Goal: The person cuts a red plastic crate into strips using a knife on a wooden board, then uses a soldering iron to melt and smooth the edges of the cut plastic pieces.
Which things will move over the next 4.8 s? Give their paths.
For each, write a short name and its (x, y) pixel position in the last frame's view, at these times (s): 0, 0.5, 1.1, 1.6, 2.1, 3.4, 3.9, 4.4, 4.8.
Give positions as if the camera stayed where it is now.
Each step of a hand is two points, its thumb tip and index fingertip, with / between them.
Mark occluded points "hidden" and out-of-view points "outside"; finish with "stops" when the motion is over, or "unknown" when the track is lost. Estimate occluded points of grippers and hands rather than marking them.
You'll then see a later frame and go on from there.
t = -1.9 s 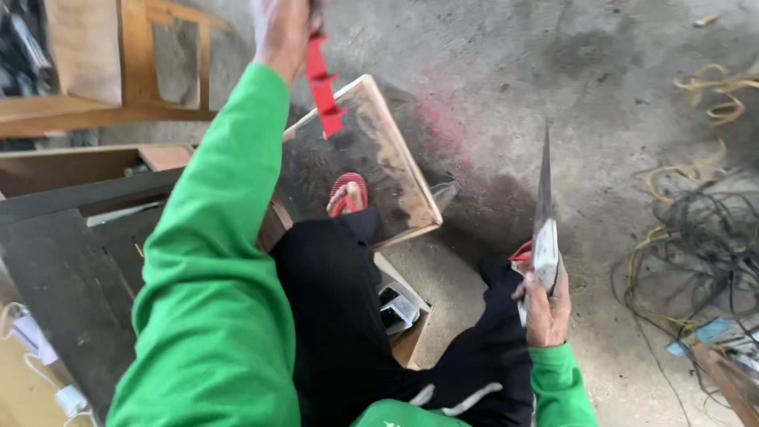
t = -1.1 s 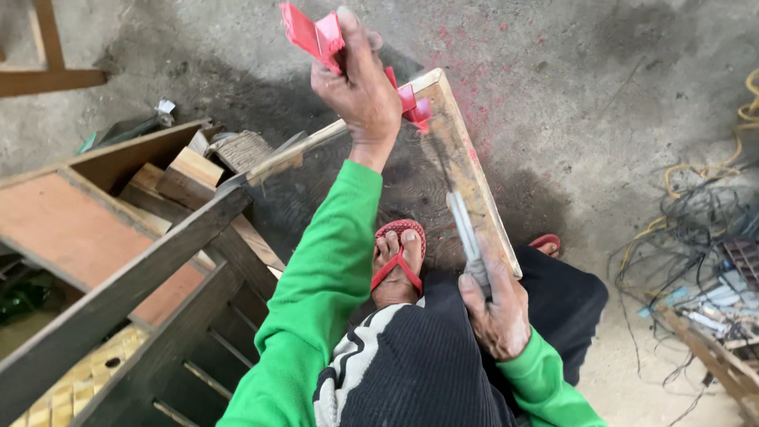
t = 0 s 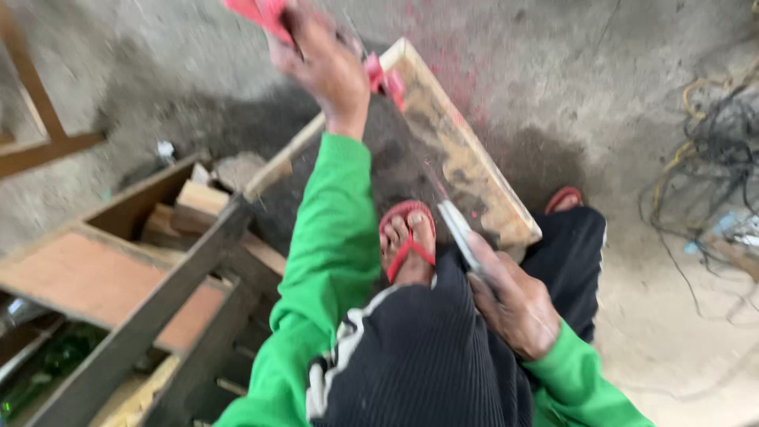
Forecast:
red plastic strip: (332, 50) (366, 61) (371, 71) (348, 25) (351, 18) (374, 33) (382, 32) (383, 51) (381, 42)
hand saw with pale handle: (436, 187) (438, 155) (438, 159) (440, 159) (453, 182) (430, 145) (451, 162) (474, 229) (452, 184)
left hand: (297, 10)/(317, 28) (342, 19)/(362, 33) (356, 34)/(365, 49) (344, 11)/(351, 25) outside outside outside outside outside
right hand: (464, 271)/(465, 220) (470, 253)/(476, 210) (464, 257)/(471, 210) (482, 287)/(487, 238) (485, 270)/(489, 213) (472, 239)/(477, 192) (491, 269)/(498, 219) (512, 324)/(513, 267) (495, 295)/(501, 248)

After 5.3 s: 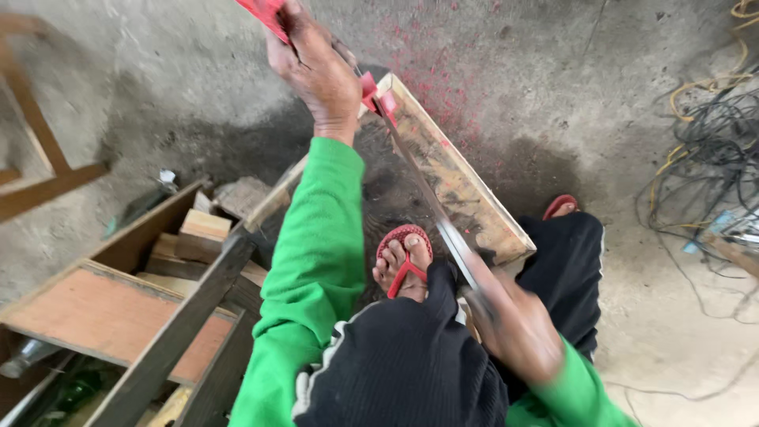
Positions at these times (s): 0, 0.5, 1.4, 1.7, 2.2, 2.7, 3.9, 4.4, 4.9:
red plastic strip: (332, 57) (342, 74) (317, 117) (338, 95) (324, 113) (329, 77) (331, 56) (342, 59) (345, 60)
hand saw with pale handle: (432, 199) (451, 237) (413, 196) (419, 194) (416, 217) (444, 229) (436, 227) (433, 213) (407, 171)
left hand: (294, 12)/(314, 33) (302, 21)/(322, 33) (312, 109)/(283, 77) (284, 67)/(304, 80) (265, 74)/(296, 92) (282, 60)/(308, 81) outside outside outside
right hand: (466, 298)/(470, 246) (467, 299)/(466, 242) (453, 284)/(458, 238) (465, 302)/(465, 254) (464, 313)/(462, 264) (476, 322)/(469, 264) (471, 312)/(479, 258) (467, 291)/(466, 242) (454, 266)/(458, 222)

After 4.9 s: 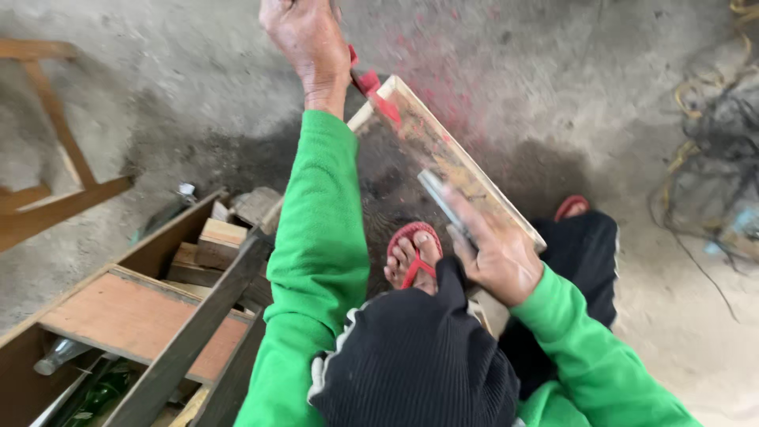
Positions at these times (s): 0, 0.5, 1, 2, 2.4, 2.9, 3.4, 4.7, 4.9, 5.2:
red plastic strip: (353, 64) (356, 59) (355, 45) (318, 64) (352, 139) (395, 129) (397, 135) (391, 148) (394, 150) (403, 156)
hand saw with pale handle: (415, 161) (420, 160) (447, 190) (457, 139) (478, 155) (455, 166) (493, 142) (434, 220) (446, 235) (442, 230)
left hand: outside outside/(314, 2) outside/(312, 2) outside/(279, 6) (330, 169)/(317, 157) (349, 193)/(353, 168) (407, 55)/(400, 55) (312, 101)/(336, 131) (323, 108)/(342, 140) (326, 108)/(345, 142)
right hand: (465, 253)/(466, 207) (461, 248)/(459, 201) (494, 285)/(491, 237) (507, 227)/(514, 181) (512, 238)/(522, 194) (480, 219)/(482, 182) (520, 220)/(532, 177) (503, 332)/(505, 287) (496, 328)/(496, 278) (489, 325)/(488, 273)

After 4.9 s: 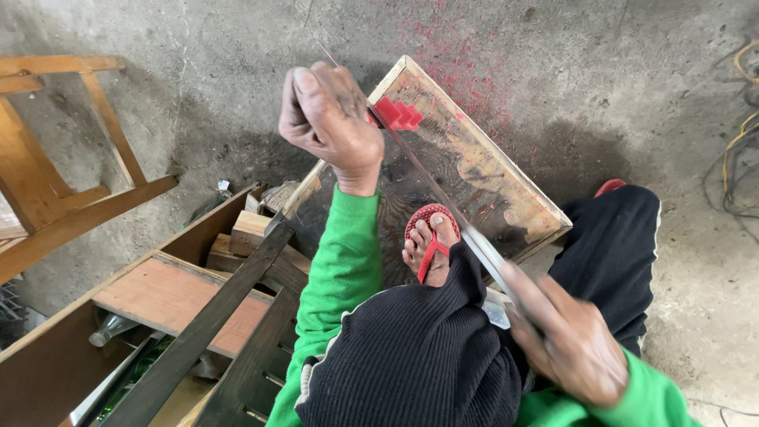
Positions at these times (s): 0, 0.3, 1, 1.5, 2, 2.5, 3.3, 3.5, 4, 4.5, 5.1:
red plastic strip: (382, 113) (390, 118) (392, 109) (392, 102) (356, 85) (347, 83) (346, 62) (343, 67) (340, 64) (342, 66) (352, 100)
hand saw with pale handle: (448, 206) (442, 200) (396, 143) (414, 162) (444, 202) (424, 182) (442, 178) (393, 133) (420, 163) (444, 188) (426, 199)
left hand: (310, 73)/(335, 109) (312, 73)/(336, 109) (321, 66)/(343, 105) (307, 62)/(330, 96) (267, 16)/(282, 37) outside/(261, 28) outside outside/(254, 4) outside/(265, 11) outside/(269, 9) (265, 1)/(282, 35)
right hand: (502, 301)/(499, 248) (493, 297)/(489, 242) (458, 248)/(454, 198) (470, 272)/(469, 220) (499, 301)/(492, 241) (480, 270)/(469, 218) (491, 262)/(480, 215) (454, 225)/(444, 178) (479, 258)/(470, 209) (491, 279)/(485, 227) (446, 258)/(437, 192)

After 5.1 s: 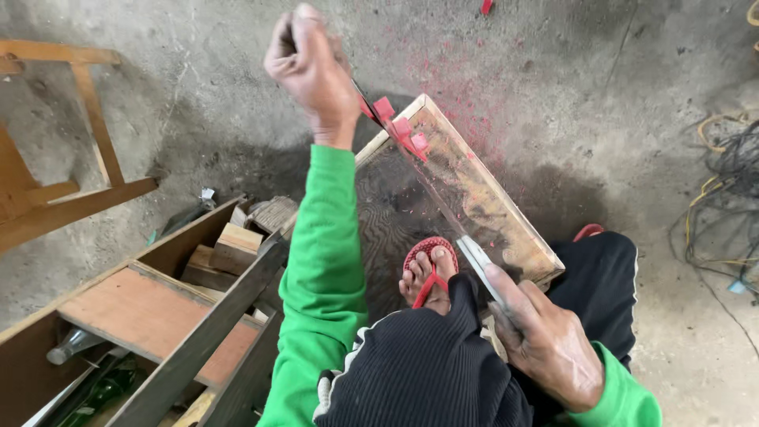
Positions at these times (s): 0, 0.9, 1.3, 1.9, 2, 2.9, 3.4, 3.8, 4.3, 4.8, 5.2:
red plastic strip: (377, 111) (367, 107) (375, 94) (360, 88) (358, 69) (366, 83) (369, 86) (363, 76) (356, 90) (353, 56) (365, 59)
hand saw with pale handle: (451, 219) (454, 215) (419, 148) (462, 219) (404, 127) (418, 160) (417, 143) (454, 196) (453, 201) (479, 212) (423, 128)
left hand: (299, 0)/(311, 37) (322, 55)/(337, 85) (340, 42)/(351, 74) (304, 19)/(318, 54) (308, 12)/(322, 48) (315, 13)/(326, 48) (306, 6)/(317, 44) (304, 1)/(319, 41) (311, 23)/(322, 62) (331, 29)/(348, 61) (358, 25)/(373, 49)
right hand: (466, 280)/(465, 215) (499, 316)/(499, 260) (463, 248)/(470, 197) (490, 285)/(488, 233) (452, 228)/(451, 183) (472, 251)/(466, 208) (466, 226)/(463, 182) (492, 283)/(490, 225) (485, 280)/(489, 233) (523, 317)/(525, 269) (467, 220)/(465, 171)

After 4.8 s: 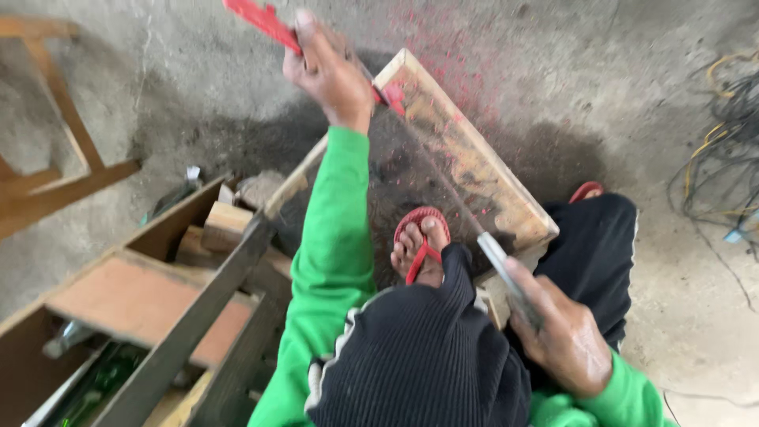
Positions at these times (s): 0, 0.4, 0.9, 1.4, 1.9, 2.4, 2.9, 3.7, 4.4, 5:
red plastic strip: (326, 59) (338, 62) (329, 68) (336, 61) (339, 68) (331, 55) (332, 64) (339, 52) (340, 141) (431, 183)
hand saw with pale handle: (466, 213) (403, 131) (403, 135) (427, 164) (440, 185) (454, 196) (427, 169) (433, 143) (414, 156) (411, 166)
left hand: (301, 32)/(321, 64) (328, 27)/(346, 51) (308, 23)/(323, 45) (312, 6)/(325, 39) (319, 24)/(329, 54) (311, 7)/(323, 40) (308, 10)/(321, 48) outside/(332, 30) (314, 114)/(318, 93) (431, 159)/(430, 147)
right hand: (516, 320)/(516, 271) (454, 223)/(448, 174) (451, 216)/(449, 170) (480, 258)/(478, 211) (492, 287)/(488, 237) (506, 296)/(504, 247) (475, 255)/(473, 206) (483, 213)/(495, 169) (474, 247)/(452, 218) (490, 246)/(463, 224)

